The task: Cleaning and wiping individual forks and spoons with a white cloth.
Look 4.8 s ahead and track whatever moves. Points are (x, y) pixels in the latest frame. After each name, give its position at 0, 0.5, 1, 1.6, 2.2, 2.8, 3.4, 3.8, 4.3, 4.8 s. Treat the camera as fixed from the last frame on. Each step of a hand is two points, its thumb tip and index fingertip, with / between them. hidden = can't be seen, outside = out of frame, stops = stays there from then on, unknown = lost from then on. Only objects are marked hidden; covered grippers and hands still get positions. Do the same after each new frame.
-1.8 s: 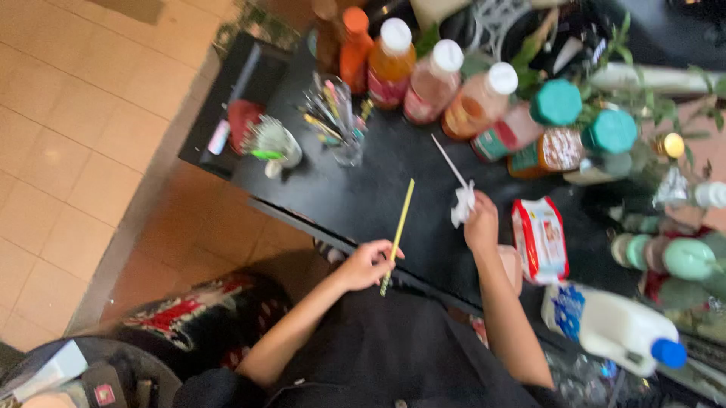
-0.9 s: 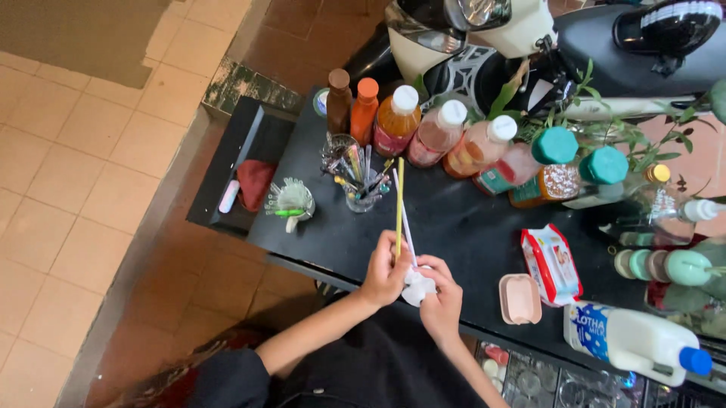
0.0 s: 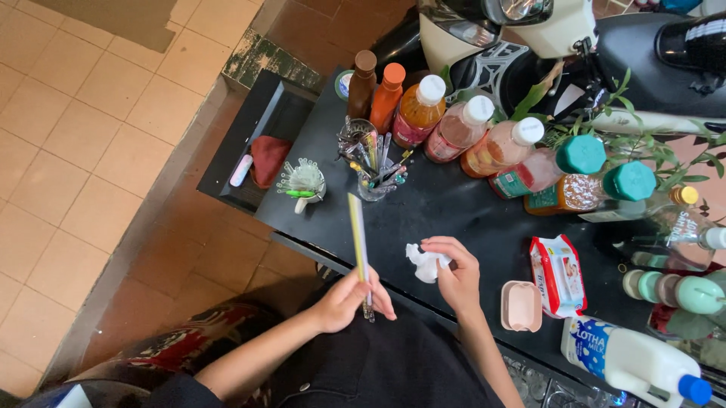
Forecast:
white wipe cloth: (425, 263) (441, 260) (464, 261) (457, 259) (411, 253) (377, 228) (359, 221) (358, 213) (346, 179) (388, 217)
yellow stirrer: (358, 249) (340, 136) (368, 169) hidden hidden hidden hidden hidden hidden hidden
pale lilac stirrer: (363, 249) (344, 125) hidden hidden hidden hidden hidden hidden hidden hidden
glass of colorful stirrers: (374, 175) (374, 175) (374, 175) (374, 175) (374, 175) (379, 176) (374, 173) (370, 165) (354, 124) (360, 126)
glass of metal cutlery: (355, 138) (355, 138) (355, 138) (355, 138) (355, 138) (355, 137) (342, 142) (269, 114) (226, 161) (257, 227)
left hand: (365, 280)/(373, 288) (297, 188)/(292, 187) (323, 161)/(319, 159) (383, 165)/(379, 121) (328, 128)/(342, 113) (342, 160)/(355, 120) (330, 171)/(345, 124) (281, 140)/(269, 96) (245, 186)/(220, 138) (271, 237)/(237, 202)
right hand: (436, 259)/(424, 248) (454, 258)/(443, 244) (474, 253)/(469, 242) (467, 254)/(461, 240) (427, 253)/(412, 236) (385, 222)/(378, 215) (369, 215)/(363, 206) (367, 207)/(361, 198) (355, 173)/(349, 164) (397, 212)/(391, 203)

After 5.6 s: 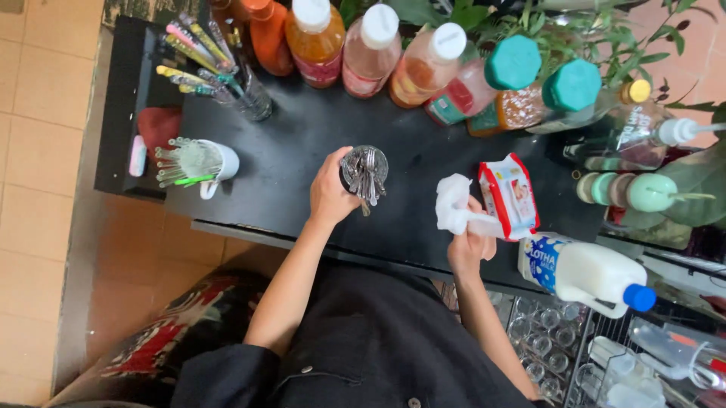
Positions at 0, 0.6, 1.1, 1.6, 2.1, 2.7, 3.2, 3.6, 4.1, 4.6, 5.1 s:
white wipe cloth: (456, 205) (456, 211) (436, 221) (427, 237) (397, 203) (379, 203) (418, 220) (444, 237) (495, 210) (406, 211) (380, 195)
small metal fork: hidden hidden hidden (385, 180) (384, 206) (333, 231) (369, 239) (409, 257) (417, 247) (376, 242) (310, 180)
left hand: (370, 194)/(349, 151) (367, 184)/(363, 153) (385, 197)/(390, 187) (375, 190)/(379, 186) (346, 223)/(351, 219) (326, 239)/(330, 227) (341, 243)/(342, 263) (404, 264)/(403, 286) (405, 277)/(402, 296) (370, 252)/(362, 268) (300, 212)/(305, 233)
right hand: (457, 213)/(458, 197) (456, 222)/(461, 209) (438, 230)/(434, 222) (432, 245)/(429, 233) (390, 215)/(388, 204) (367, 208)/(367, 193) (403, 218)/(403, 210) (430, 239)/(427, 230) (485, 211)/(484, 195) (405, 212)/(394, 207) (375, 205)/(368, 199)

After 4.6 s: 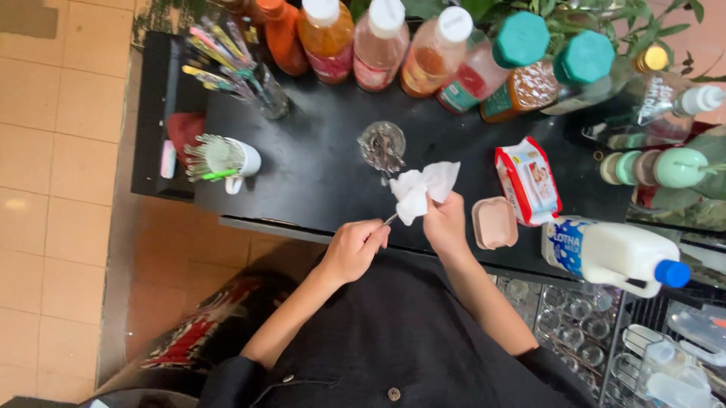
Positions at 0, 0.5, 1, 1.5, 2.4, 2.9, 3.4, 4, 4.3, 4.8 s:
white wipe cloth: (420, 188) (393, 175) (419, 189) (454, 197) (411, 198) (388, 200) (411, 205) (468, 192) (447, 187) (379, 196)
small metal fork: (391, 219) (324, 162) (377, 215) (416, 215) (382, 192) (389, 198) (421, 209) (449, 227) (432, 229) (389, 207)
left hand: (386, 228)/(379, 245) (316, 192)/(322, 214) (371, 220)/(362, 227) (402, 223)/(392, 236) (377, 218)/(377, 230) (370, 225)/(363, 234) (397, 234)/(396, 238) (431, 243)/(418, 250) (419, 246)/(405, 257) (370, 233)/(362, 242)
right hand: (419, 189)/(408, 184) (388, 184)/(382, 179) (410, 193)/(402, 184) (458, 195)/(460, 194) (406, 215)/(400, 209) (392, 228)/(378, 215) (419, 208)/(413, 197) (470, 207)/(472, 196) (453, 201)/(452, 193) (385, 214)/(377, 211)

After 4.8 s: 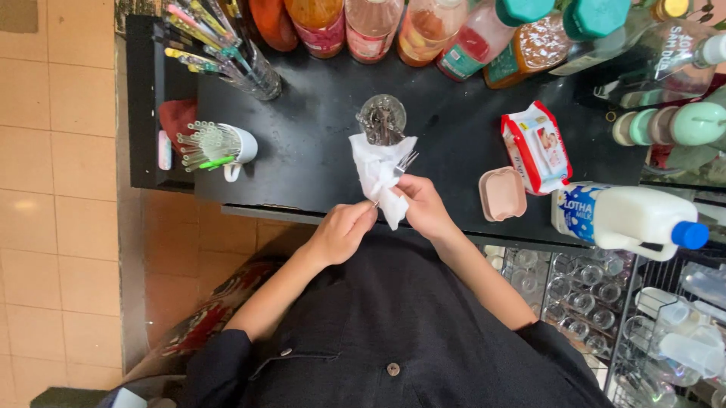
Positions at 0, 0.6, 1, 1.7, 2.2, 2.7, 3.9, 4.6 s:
white wipe cloth: (380, 172) (426, 168) (442, 176) (487, 166) (462, 153) (484, 167) (388, 159) (426, 153)
small metal fork: (390, 182) (396, 199) (447, 195) (470, 202) (427, 195) (431, 179) (375, 201) (398, 200)
left hand: (372, 211)/(365, 221) (382, 213)/(371, 223) (432, 216)/(418, 221) (459, 218)/(452, 227) (413, 214)/(406, 225) (416, 206)/(411, 224) (371, 214)/(369, 227) (388, 216)/(382, 225)
right hand: (388, 190)/(379, 188) (417, 181)/(417, 172) (447, 191)/(440, 185) (478, 176)/(478, 168) (449, 169)/(448, 161) (483, 181)/(472, 181) (386, 177)/(379, 168) (423, 168)/(419, 162)

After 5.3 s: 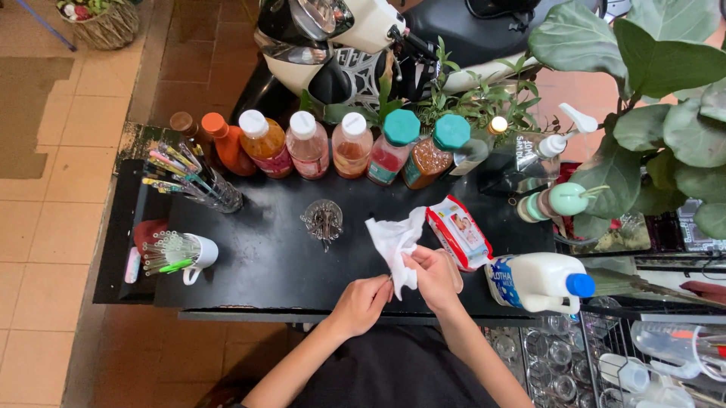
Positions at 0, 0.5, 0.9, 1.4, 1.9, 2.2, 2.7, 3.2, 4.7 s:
white wipe cloth: (396, 244) (384, 239) (333, 234) (369, 232) (393, 252) (394, 236) (347, 235) (384, 228) (366, 247)
small metal fork: (391, 277) (358, 271) (315, 269) (333, 262) (390, 246) (362, 236) (346, 251) (332, 258) (352, 252)
left hand: (389, 285)/(386, 296) (348, 284)/(348, 299) (307, 276)/(309, 290) (317, 273)/(310, 282) (376, 270)/(369, 276) (359, 263)/(361, 269) (334, 271)/(325, 279) (311, 280)/(310, 287) (333, 259)/(335, 267)
right hand: (403, 256)/(395, 251) (379, 250)/(379, 242) (336, 248)/(329, 243) (379, 240)/(370, 231) (396, 260)/(388, 259) (396, 245)/(389, 242) (354, 243)/(346, 244) (387, 240)/(384, 228) (370, 253)/(362, 248)

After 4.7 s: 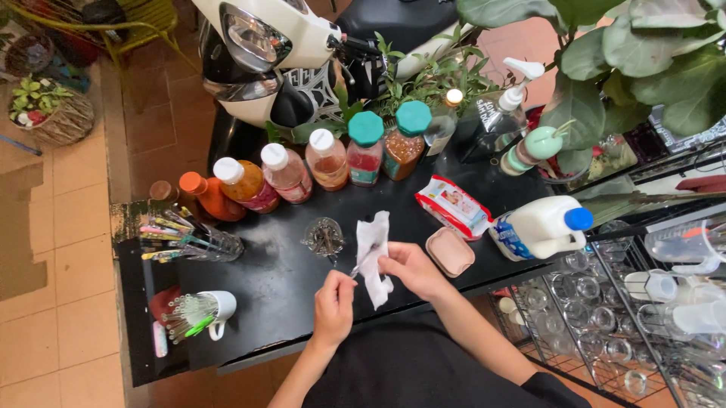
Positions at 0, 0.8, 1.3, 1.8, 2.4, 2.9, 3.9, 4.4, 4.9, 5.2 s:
white wipe cloth: (373, 255) (394, 230) (427, 223) (363, 255) (366, 242) (385, 234) (370, 228) (374, 237) (403, 223) (424, 220)
small metal fork: (361, 265) (383, 247) (409, 254) (382, 267) (349, 284) (384, 277) (360, 271) (351, 278) (387, 267) (414, 260)
left hand: (345, 278)/(349, 285) (367, 269)/(367, 282) (400, 264)/(393, 274) (348, 282)/(350, 298) (342, 297)/(345, 309) (384, 282)/(385, 296) (352, 285)/(350, 299) (340, 289)/(341, 303) (381, 280)/(378, 294) (408, 274)/(406, 288)
right hand: (379, 261)/(369, 257) (395, 260)/(387, 230) (434, 226)/(423, 221) (373, 269)/(362, 258) (362, 259)/(360, 248) (396, 248)/(388, 237) (371, 245)/(366, 239) (373, 252)/(370, 243) (401, 240)/(396, 231) (424, 229)/(423, 222)

